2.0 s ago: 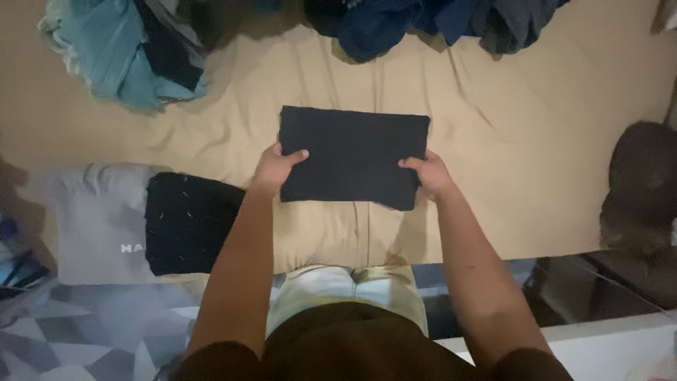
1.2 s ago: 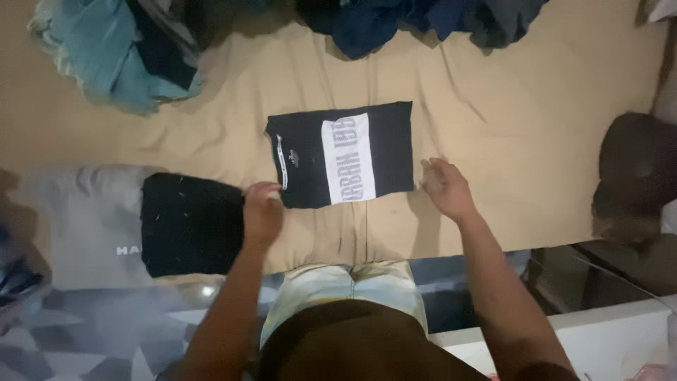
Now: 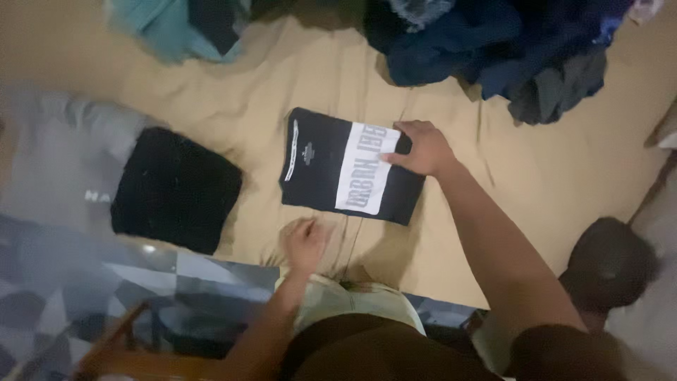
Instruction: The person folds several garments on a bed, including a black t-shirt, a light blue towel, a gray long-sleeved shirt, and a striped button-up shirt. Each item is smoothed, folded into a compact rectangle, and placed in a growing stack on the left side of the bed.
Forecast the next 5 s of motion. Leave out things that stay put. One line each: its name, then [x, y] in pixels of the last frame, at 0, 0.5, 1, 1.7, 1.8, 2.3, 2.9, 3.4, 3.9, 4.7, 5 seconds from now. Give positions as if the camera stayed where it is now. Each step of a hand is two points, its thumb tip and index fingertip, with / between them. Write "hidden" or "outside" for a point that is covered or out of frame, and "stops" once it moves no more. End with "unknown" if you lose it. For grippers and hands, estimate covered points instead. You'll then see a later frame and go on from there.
left hand: [317, 225]/[314, 222] [298, 196]/[294, 185] [341, 161]/[347, 145] [275, 216]/[270, 215] [291, 217]/[298, 218] [306, 201]/[307, 203] [301, 201]/[295, 193] [303, 127]/[298, 143] [289, 127]/[293, 133] [314, 197]/[311, 193] [311, 205]/[308, 201]
right hand: [385, 162]/[399, 123] [391, 160]/[398, 118] [391, 171]/[395, 122] [404, 165]/[418, 137] [394, 159]/[404, 144] [411, 153]/[415, 137] [411, 152]/[414, 133] [392, 164]/[400, 140] [404, 151]/[409, 131] [364, 192]/[361, 177] [366, 193]/[360, 181]

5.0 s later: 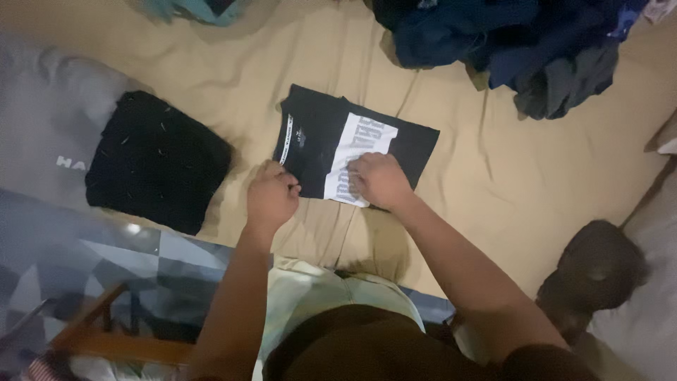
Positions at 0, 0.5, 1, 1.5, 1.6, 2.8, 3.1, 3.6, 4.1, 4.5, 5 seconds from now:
black t-shirt with white printed band: [353, 149] [350, 143] [353, 157] [344, 166] [339, 162] [314, 217] [297, 205] [191, 120] outside stops
light blue ribbed top: [185, 11] [185, 11] [185, 11] [185, 11] [185, 11] [185, 11] [185, 11] [185, 11] [185, 11] [185, 11] outside
left hand: [297, 189]/[294, 185] [267, 175]/[276, 162] [353, 156]/[353, 123] [301, 155]/[281, 134] [285, 158]/[266, 144] [261, 266]/[269, 241] [227, 260]/[230, 224] [10, 148]/[15, 107] outside outside [172, 139]/[197, 128]
right hand: [356, 182]/[350, 169] [349, 184]/[341, 163] [354, 174]/[371, 138] [393, 169]/[416, 137] [381, 158]/[404, 124] [328, 282]/[320, 258] [287, 299]/[284, 264] [76, 214]/[102, 173] outside [237, 226]/[273, 207] [255, 217]/[262, 205]

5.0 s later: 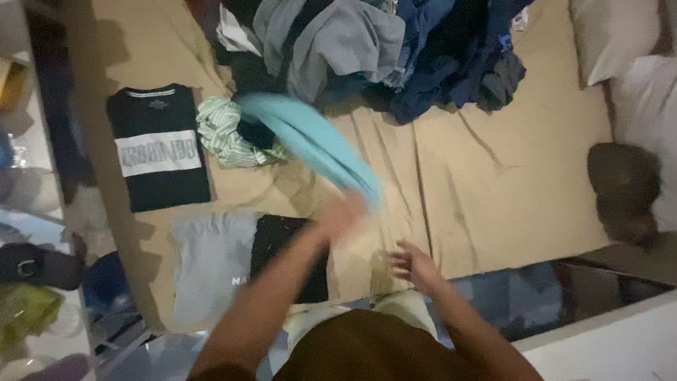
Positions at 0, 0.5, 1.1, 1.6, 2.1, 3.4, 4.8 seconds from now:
light blue ribbed top: [317, 143] [451, 231] [502, 204] [577, 246] [529, 224] [452, 182] [482, 139]
left hand: [360, 210]/[364, 202] [394, 239]/[398, 232] [421, 217]/[415, 206] [563, 280]/[576, 259] [507, 256]/[512, 235] [402, 285]/[396, 278] [408, 189]/[405, 174]
right hand: [405, 242]/[397, 242] [470, 207]/[459, 206] [611, 200]/[613, 185] [611, 297]/[587, 270] [624, 201]/[619, 187] [516, 235]/[513, 230] [595, 131]/[587, 129]

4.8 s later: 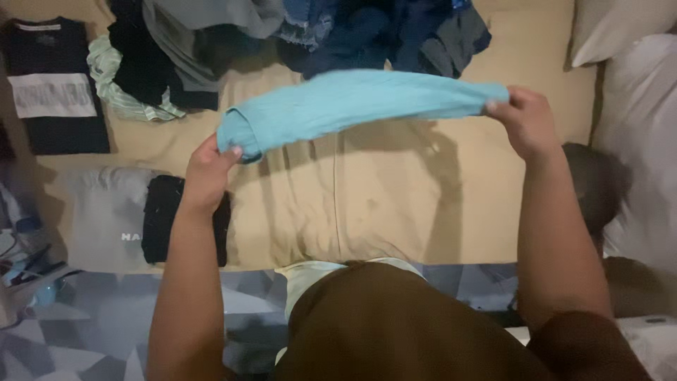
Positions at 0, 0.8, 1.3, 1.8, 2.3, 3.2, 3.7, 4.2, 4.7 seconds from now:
light blue ribbed top: [360, 102] [363, 177] [370, 176] [373, 175] [372, 176] [368, 171] [364, 178] stops
left hand: [238, 151]/[241, 133] [281, 227]/[279, 230] [319, 137]/[314, 126] [319, 117]/[322, 116] [310, 161]/[299, 149] [302, 188]/[302, 179] [321, 201]/[316, 183] [316, 169]/[312, 165] [352, 180]/[351, 173]
right hand: [490, 105]/[488, 102] [454, 204]/[463, 198] [442, 165]/[444, 158] [455, 165]/[458, 164] [443, 164]/[466, 154] [456, 195]/[448, 185] [430, 180]/[451, 155] [428, 178]/[453, 157] [429, 174]/[433, 174]

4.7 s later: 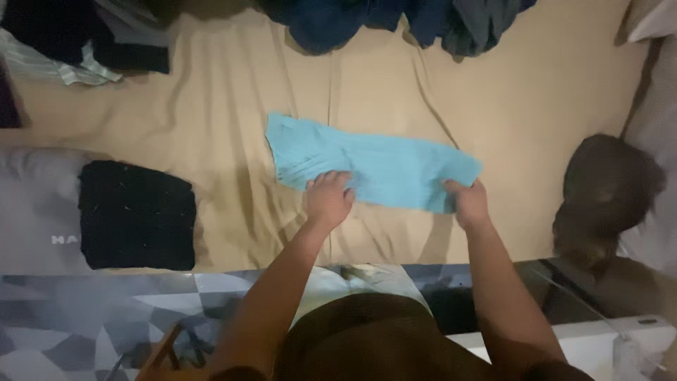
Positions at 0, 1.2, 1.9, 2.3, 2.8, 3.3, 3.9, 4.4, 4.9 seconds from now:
light blue ribbed top: [370, 166] [328, 159] [305, 183] [147, 217] [89, 210] stops
gray and black long-sleeved shirt: [127, 21] [127, 21] [127, 21] [127, 21] [127, 21] [127, 21] outside [355, 158] [357, 172]
left hand: [353, 187]/[351, 176] [279, 169]/[261, 140] [266, 199]/[261, 180] [113, 275]/[102, 267] [86, 278]/[89, 280] [161, 123]/[166, 114] outside [349, 272]/[371, 251] outside/[333, 380]
right hand: [445, 180]/[449, 176] [362, 175]/[370, 168] [328, 188]/[324, 160] [128, 215]/[82, 170] [203, 182]/[196, 157] [328, 208]/[333, 171] [378, 232]/[394, 200] [396, 180]/[383, 172] [409, 206]/[406, 200]

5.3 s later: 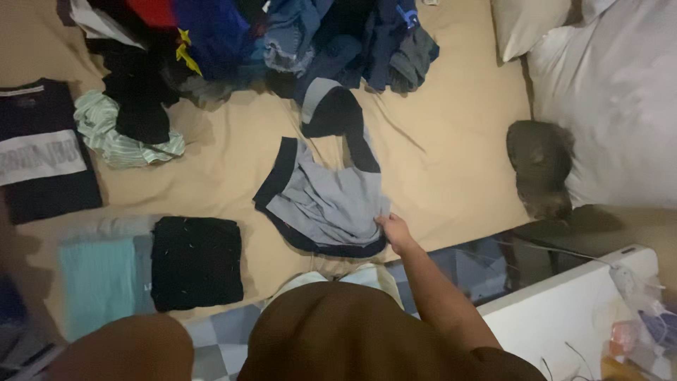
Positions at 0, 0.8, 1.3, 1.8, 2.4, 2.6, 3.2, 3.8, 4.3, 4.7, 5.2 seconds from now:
gray and black long-sleeved shirt: [326, 201] [322, 201] [320, 203] [300, 220] [248, 203] [250, 185] [257, 180] [319, 178] [344, 214] [339, 353] outside
left hand: [306, 303]/[312, 291] [303, 295]/[307, 282] [308, 185]/[309, 177] [269, 224]/[269, 205] [196, 194]/[198, 185] [202, 211]/[203, 209] [222, 209]/[227, 205] [259, 210]/[272, 211] [311, 261]/[326, 251] [236, 272]/[253, 248] [240, 36]/[227, 5]
right hand: [374, 217]/[372, 216] [372, 222]/[373, 224] [308, 237]/[309, 228] [341, 244]/[340, 240] [292, 232]/[291, 204] [312, 267]/[310, 256] [296, 217]/[301, 201] [394, 228]/[398, 219] [336, 279]/[302, 237] [384, 266]/[363, 249] [543, 193]/[536, 157]

